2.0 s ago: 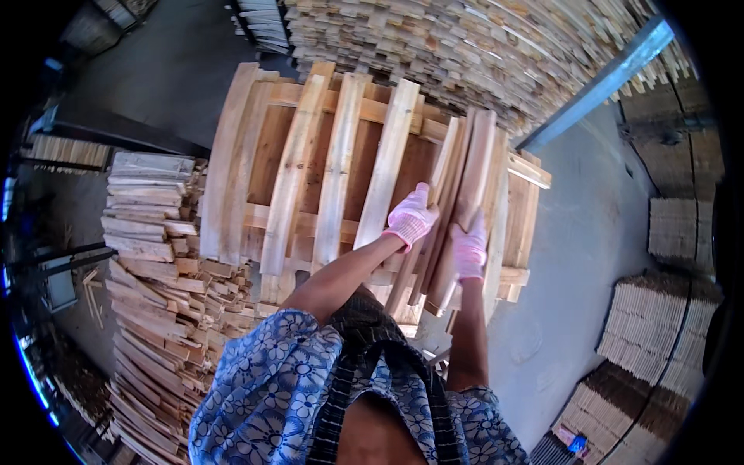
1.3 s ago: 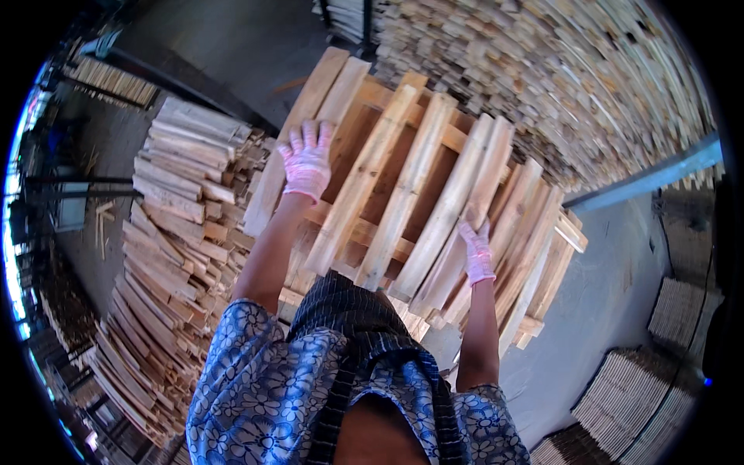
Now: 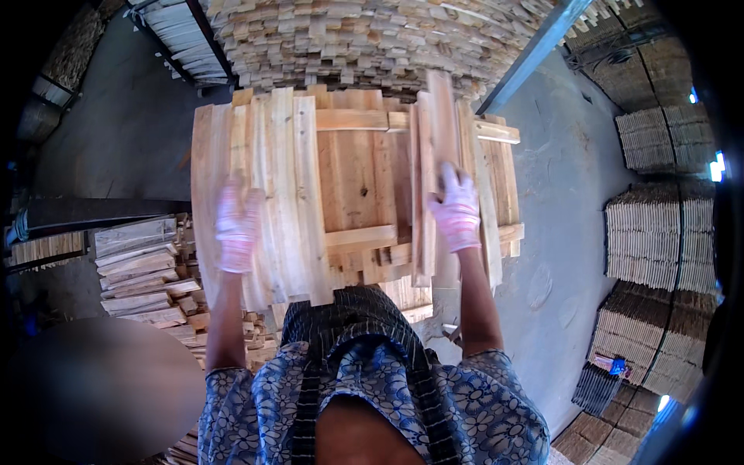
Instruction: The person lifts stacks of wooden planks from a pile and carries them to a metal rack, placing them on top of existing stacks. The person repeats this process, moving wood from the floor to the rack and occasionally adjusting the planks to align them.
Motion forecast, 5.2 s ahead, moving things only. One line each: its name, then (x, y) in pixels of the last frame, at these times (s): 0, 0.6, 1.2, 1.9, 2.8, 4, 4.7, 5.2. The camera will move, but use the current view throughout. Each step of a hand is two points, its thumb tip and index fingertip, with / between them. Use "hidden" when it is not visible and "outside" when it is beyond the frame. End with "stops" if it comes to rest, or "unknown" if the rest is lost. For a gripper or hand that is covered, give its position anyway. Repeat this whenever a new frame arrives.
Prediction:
tan wooden plank: (445, 174) (401, 180) (345, 181) (333, 195) stops
brown plank with dark knot: hidden (474, 170) (406, 176) (384, 186) (353, 191) stops
greyish wooden plank: hidden hidden hidden hidden hidden (471, 221) (426, 180) (383, 188)
light pinkish plank: hidden hidden hidden hidden hidden (489, 186) (442, 169) (424, 173)
left hand: (258, 198)/(241, 178) (412, 192)/(379, 156) (347, 198)/(327, 172) (389, 213)/(386, 191) (296, 203)/(284, 188) (460, 197)/(431, 180) (422, 184)/(399, 164) (266, 230)/(238, 210)
right hand: (433, 196)/(445, 165) (458, 194)/(473, 170) (397, 196)/(414, 166) (436, 191)/(448, 163) (363, 195)/(378, 164) (475, 211)/(488, 186) (422, 181)/(443, 146) (406, 180)/(427, 151)

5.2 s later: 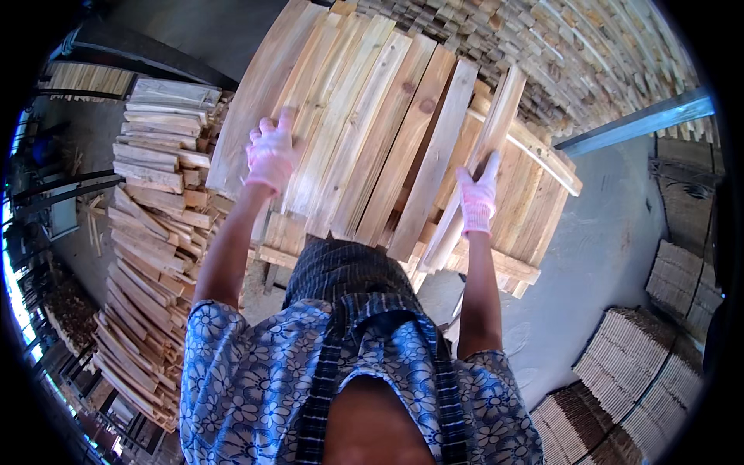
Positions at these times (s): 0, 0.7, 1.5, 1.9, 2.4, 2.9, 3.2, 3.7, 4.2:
yellowish knotted plank: (293, 105) (265, 253) (290, 244) (323, 222) (284, 222) (203, 127) (245, 138) (230, 128) (272, 237)
light pinkish plank: (480, 166) (448, 168) hidden hidden hidden (451, 161) stops
left hand: (301, 137)/(285, 107) (280, 256)/(270, 241) (330, 259)/(318, 242) (363, 239)/(351, 227) (326, 241)/(318, 224) (210, 118)/(206, 95) (266, 102)/(270, 93) (252, 97)/(254, 90) (275, 226)/(263, 217)
right hand: (459, 164)/(492, 150) (466, 142)/(471, 140) (377, 19)/outside outside (355, 9)/outside (489, 155)/(493, 156) (480, 154)/(488, 157) (473, 147)/(484, 150) (461, 139)/(474, 141)

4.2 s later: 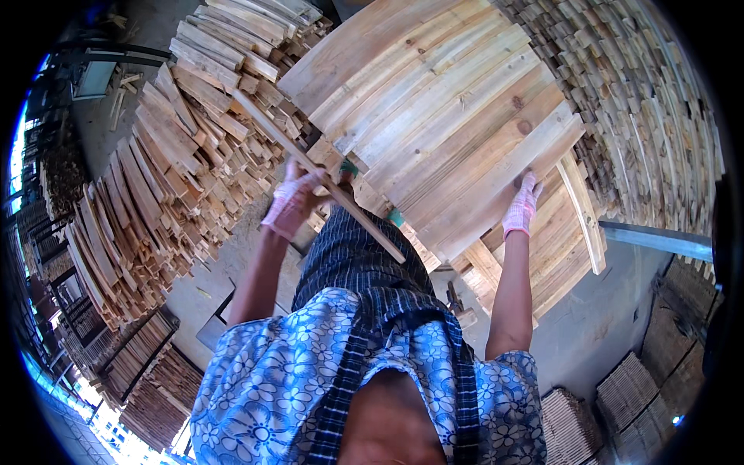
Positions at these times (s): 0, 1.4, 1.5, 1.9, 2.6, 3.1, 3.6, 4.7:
yellowish knotted plank: (320, 177) (362, 117) (372, 115) (366, 120) stops
light brown wooden slat: hidden hidden (147, 168) (134, 163) (134, 161) (193, 152) (365, 26) (490, 21)
light brown wooden slat: hidden hidden hidden (163, 159) (163, 159) (163, 156) (129, 182) (398, 153)
left hand: (330, 167)/(316, 152) (349, 181)/(342, 164) (320, 190)/(309, 177) (203, 158)/(195, 167) (223, 153)/(221, 162) (212, 167)/(208, 179) (174, 213)/(179, 207) (321, 77)/(359, 72)
right hand: (532, 173)/(537, 180) (427, 181)/(434, 152) (440, 184)/(450, 156) (468, 197)/(483, 170) (205, 154)/(216, 127) (267, 196)/(270, 148) (436, 126)/(452, 75) (528, 95)/(534, 63)

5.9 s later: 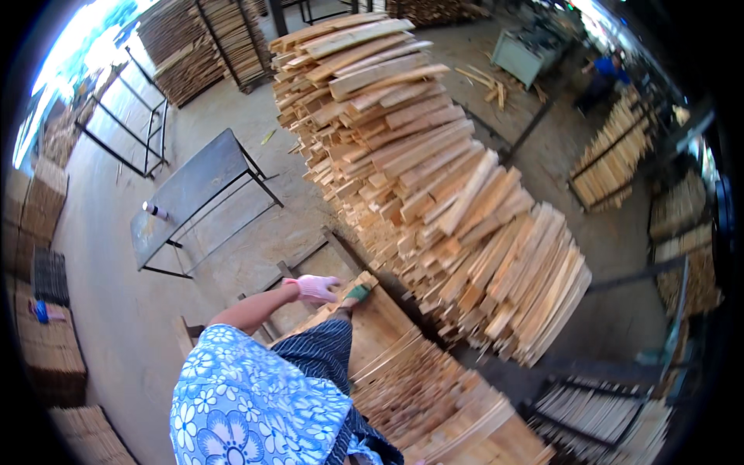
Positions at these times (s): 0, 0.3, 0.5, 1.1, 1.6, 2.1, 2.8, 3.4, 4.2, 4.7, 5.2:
bundle of wooden planks: (378, 76) (378, 76) (378, 76) (369, 84) (368, 86) (373, 87) (392, 92) (407, 111) (422, 174) (430, 199) (419, 200)
left hand: (336, 301)/(339, 283) (292, 181)/(286, 177) (279, 91)/(274, 91) (302, 55)/(283, 64) (325, 35)/(318, 54) (322, 45)/(319, 63) (363, 56)/(345, 51) (391, 90)/(378, 78) (390, 152)/(371, 143) (399, 183)/(383, 181) (399, 170)/(386, 169)
right hand: (419, 454)/(446, 455) (414, 277)/(423, 263) (381, 130)/(386, 118) (354, 71)/(376, 60) (362, 57)/(397, 63) (361, 58)/(395, 63) (383, 66)/(418, 76) (418, 92)/(422, 109) (437, 162)/(421, 173) (458, 202)/(438, 198) (452, 197)/(433, 197)

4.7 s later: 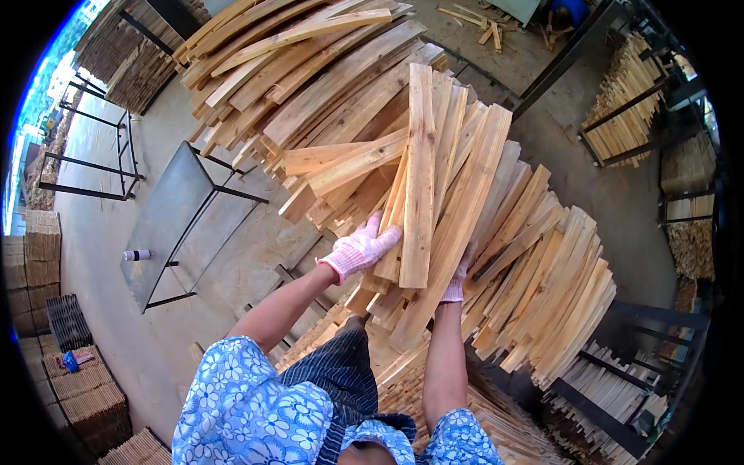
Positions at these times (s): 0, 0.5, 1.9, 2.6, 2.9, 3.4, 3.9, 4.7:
bundle of wooden planks: (436, 203) (428, 210) (410, 281) (493, 458) outside outside outside outside
left hand: (395, 236)/(373, 217) (393, 209)/(375, 196) (368, 290)/(371, 284) (465, 451)/(477, 425) outside outside outside outside
right hand: (476, 243)/(448, 227) (468, 245)/(441, 230) (426, 338)/(413, 328) outside outside outside outside outside

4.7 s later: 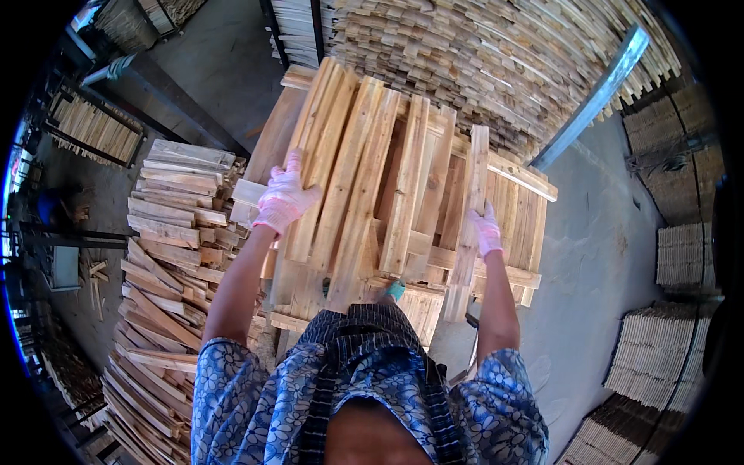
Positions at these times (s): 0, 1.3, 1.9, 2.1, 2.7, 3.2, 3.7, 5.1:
bundle of wooden planks: (349, 186) (345, 171) (343, 168) (343, 166) (322, 167) (312, 169) (311, 166) (330, 162)
left hand: (314, 192)/(292, 153) (326, 189)/(306, 152) (332, 187)/(311, 151) (332, 187)/(311, 149) (313, 195)/(289, 158) (298, 195)/(278, 153) (318, 200)/(295, 159) (340, 167)/(306, 134)
right hand: (466, 212)/(485, 199) (413, 179)/(434, 160) (381, 163)/(417, 142) (366, 165)/(406, 139) (478, 203)/(506, 187) (479, 232)/(504, 215) (455, 197)/(481, 187) (347, 155)/(348, 151)

